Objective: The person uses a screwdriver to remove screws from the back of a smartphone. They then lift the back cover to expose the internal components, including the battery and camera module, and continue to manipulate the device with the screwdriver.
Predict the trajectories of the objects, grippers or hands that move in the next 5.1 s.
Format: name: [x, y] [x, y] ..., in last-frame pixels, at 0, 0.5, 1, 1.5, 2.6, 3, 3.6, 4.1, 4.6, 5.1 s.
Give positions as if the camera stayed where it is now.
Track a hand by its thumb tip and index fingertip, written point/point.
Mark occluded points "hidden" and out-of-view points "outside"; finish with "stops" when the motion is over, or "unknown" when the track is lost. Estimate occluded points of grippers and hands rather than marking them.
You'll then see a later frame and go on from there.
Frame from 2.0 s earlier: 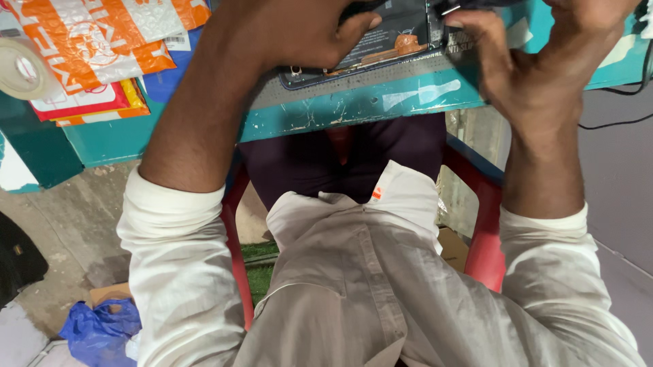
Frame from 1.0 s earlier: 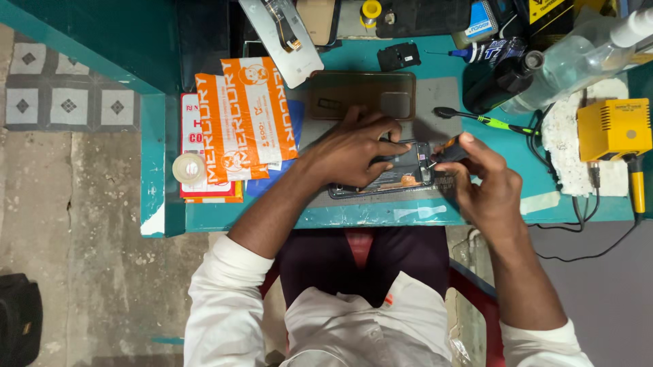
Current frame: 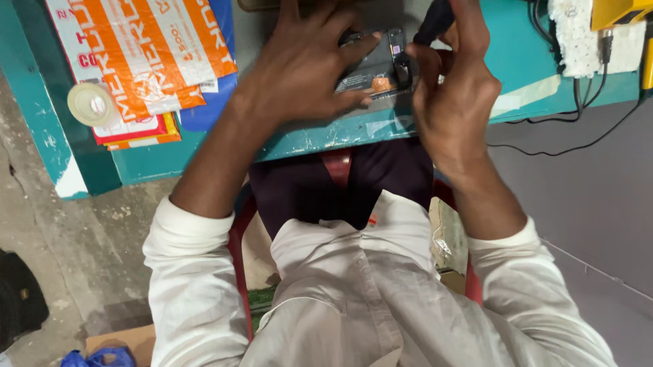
opened smartphone with exposed battery: [359, 69] [356, 55] [351, 64] [350, 61] [345, 62] [343, 72] [344, 76] stops
gray and orange screwdriver: [433, 25] [440, 27] [446, 28] stops
left hand: [362, 103]/[372, 41] [329, 104]/[310, 38] [314, 110]/[281, 45] [310, 100]/[280, 52] [295, 66]/[326, 66] [299, 62]/[327, 49] [304, 61]/[327, 43] [304, 65]/[329, 47] [305, 65]/[331, 52] [305, 65]/[330, 56]
right hand: [427, 41]/[466, 5] [480, 17]/[505, 5] [453, 71]/[471, 17] [377, 97]/[397, 19] [360, 148]/[383, 82] [361, 153]/[379, 90] [361, 154]/[375, 100] [360, 149]/[371, 106] stops

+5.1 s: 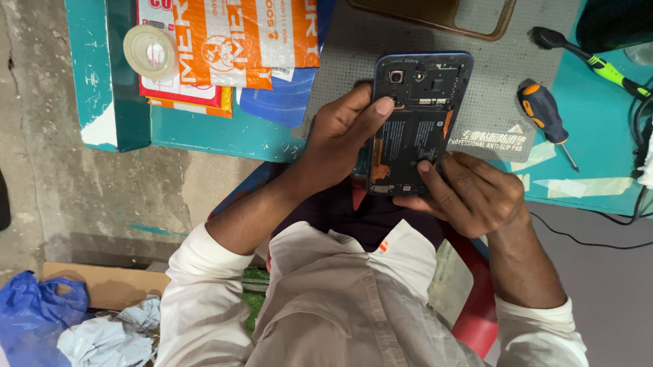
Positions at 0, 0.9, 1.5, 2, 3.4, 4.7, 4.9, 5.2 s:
left hand: [383, 106]/[408, 98] [374, 101]/[402, 97] [376, 101]/[402, 96] [376, 102]/[403, 97] [370, 113]/[398, 101] [384, 110]/[402, 102] [384, 114]/[403, 100] [388, 116]/[401, 103]

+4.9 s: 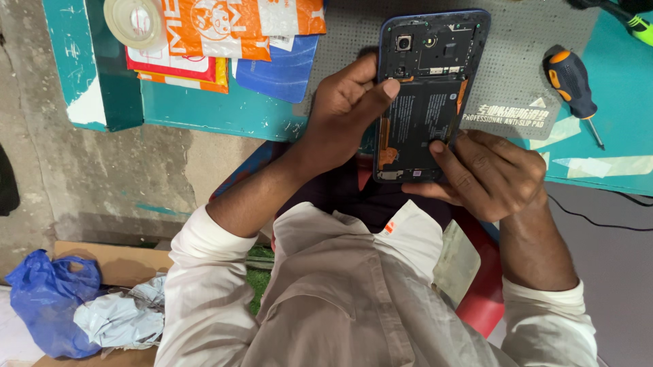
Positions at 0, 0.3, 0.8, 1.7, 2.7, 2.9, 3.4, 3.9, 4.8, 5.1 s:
opened smartphone with exposed battery: [428, 97] [426, 97] [423, 96] [428, 93] [437, 84] [440, 84] [438, 86] [438, 86] [430, 89] [430, 88]
left hand: [392, 87]/[414, 71] [397, 89]/[411, 75] [401, 90]/[411, 68] [392, 103]/[409, 69] [404, 130]/[405, 38] [408, 132]/[407, 40] [408, 137]/[411, 46] [405, 131]/[406, 45] [396, 130]/[408, 47] [394, 129]/[405, 49]
right hand: [408, 182]/[439, 142] [410, 181]/[440, 143] [410, 177]/[437, 142] [409, 184]/[444, 139] [414, 178]/[461, 129] [415, 177]/[463, 129] [416, 176]/[462, 131] [417, 175]/[462, 131] [411, 175]/[460, 130] [412, 176]/[464, 133]

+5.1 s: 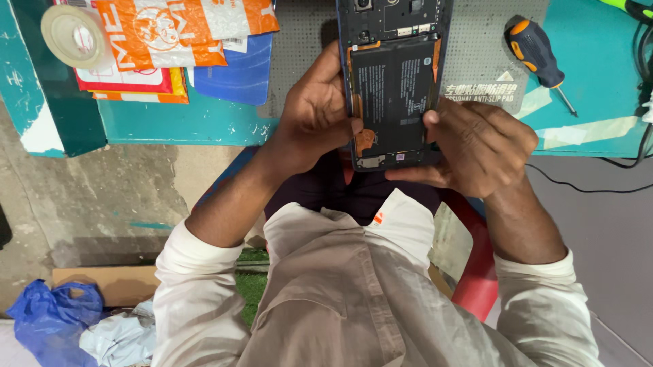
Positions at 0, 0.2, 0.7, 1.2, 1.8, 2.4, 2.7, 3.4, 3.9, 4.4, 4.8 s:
opened smartphone with exposed battery: [395, 76] [393, 75] [394, 74] [397, 73] [377, 85] [374, 85] [373, 80] [378, 83] [383, 87] [393, 97] [395, 103]
gray and orange screwdriver: [538, 58] [538, 58] [538, 58] [538, 58] [538, 58] [553, 45] [520, 128] [452, 129] [450, 122] [493, 122] [513, 114]
left hand: [362, 123]/[363, 39] [362, 123]/[360, 40] [361, 123]/[364, 44] [362, 123]/[369, 53] [362, 86]/[370, 52] [354, 71]/[366, 49] [356, 69]/[363, 41] [362, 73]/[373, 48] [367, 78]/[380, 53] [374, 90]/[385, 62] [378, 98]/[388, 60]
right hand: [390, 168]/[436, 119] [390, 168]/[438, 112] [388, 163]/[437, 108] [387, 163]/[434, 112] [390, 186]/[423, 122] [527, 81]/[569, 53] [498, 140]/[551, 138] [443, 129]/[454, 145] [446, 120]/[453, 139] [470, 122]/[505, 128] [493, 127]/[539, 119]

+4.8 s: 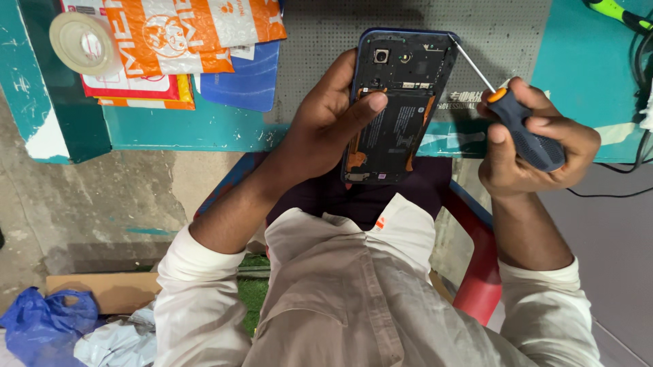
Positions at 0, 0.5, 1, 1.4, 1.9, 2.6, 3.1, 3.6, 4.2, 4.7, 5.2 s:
opened smartphone with exposed battery: [397, 106] [402, 108] [408, 117] stops
gray and orange screwdriver: [514, 117] [523, 115] [514, 115] [503, 114] [487, 117] [478, 124] [474, 125] [475, 126] [483, 121] [478, 128] [488, 117]
left hand: [380, 102]/[389, 64] [386, 107]/[395, 65] [394, 116]/[405, 77] [394, 119]/[404, 69] [394, 116]/[406, 63] stops
right hand: [494, 130]/[540, 122] [505, 127]/[553, 115] [501, 130]/[548, 110] [490, 127]/[533, 108] [471, 131]/[519, 115] [460, 133]/[505, 118] [456, 132]/[495, 122] [454, 134]/[497, 124] [464, 130]/[511, 121] [458, 136]/[499, 125] [469, 129]/[518, 119]

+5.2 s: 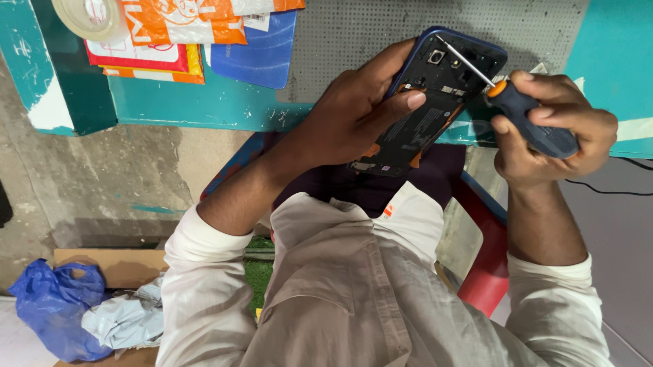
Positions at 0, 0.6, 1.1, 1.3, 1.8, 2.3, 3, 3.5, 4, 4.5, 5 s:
opened smartphone with exposed battery: [428, 102] [426, 99] [423, 95] [423, 97] [421, 95] [420, 94] [423, 92] stops
gray and orange screwdriver: [517, 107] [477, 125] [433, 123] [430, 119] [435, 132] [429, 125] [429, 119] [422, 124] [422, 120] [417, 116] [437, 117]
left hand: [419, 98]/[431, 43] [414, 98]/[420, 42] [415, 89]/[411, 35] [415, 90]/[411, 38] [415, 88]/[410, 36] [417, 88]/[406, 31] [414, 86]/[399, 26] stops
right hand: [493, 119]/[548, 111] [461, 127]/[492, 133] [420, 133]/[431, 135] [419, 132]/[424, 131] [422, 138]/[434, 145] [421, 135]/[429, 138] [422, 129]/[428, 131] [412, 137]/[422, 135] [413, 130]/[425, 129] [421, 123]/[423, 125] [431, 127]/[433, 128]

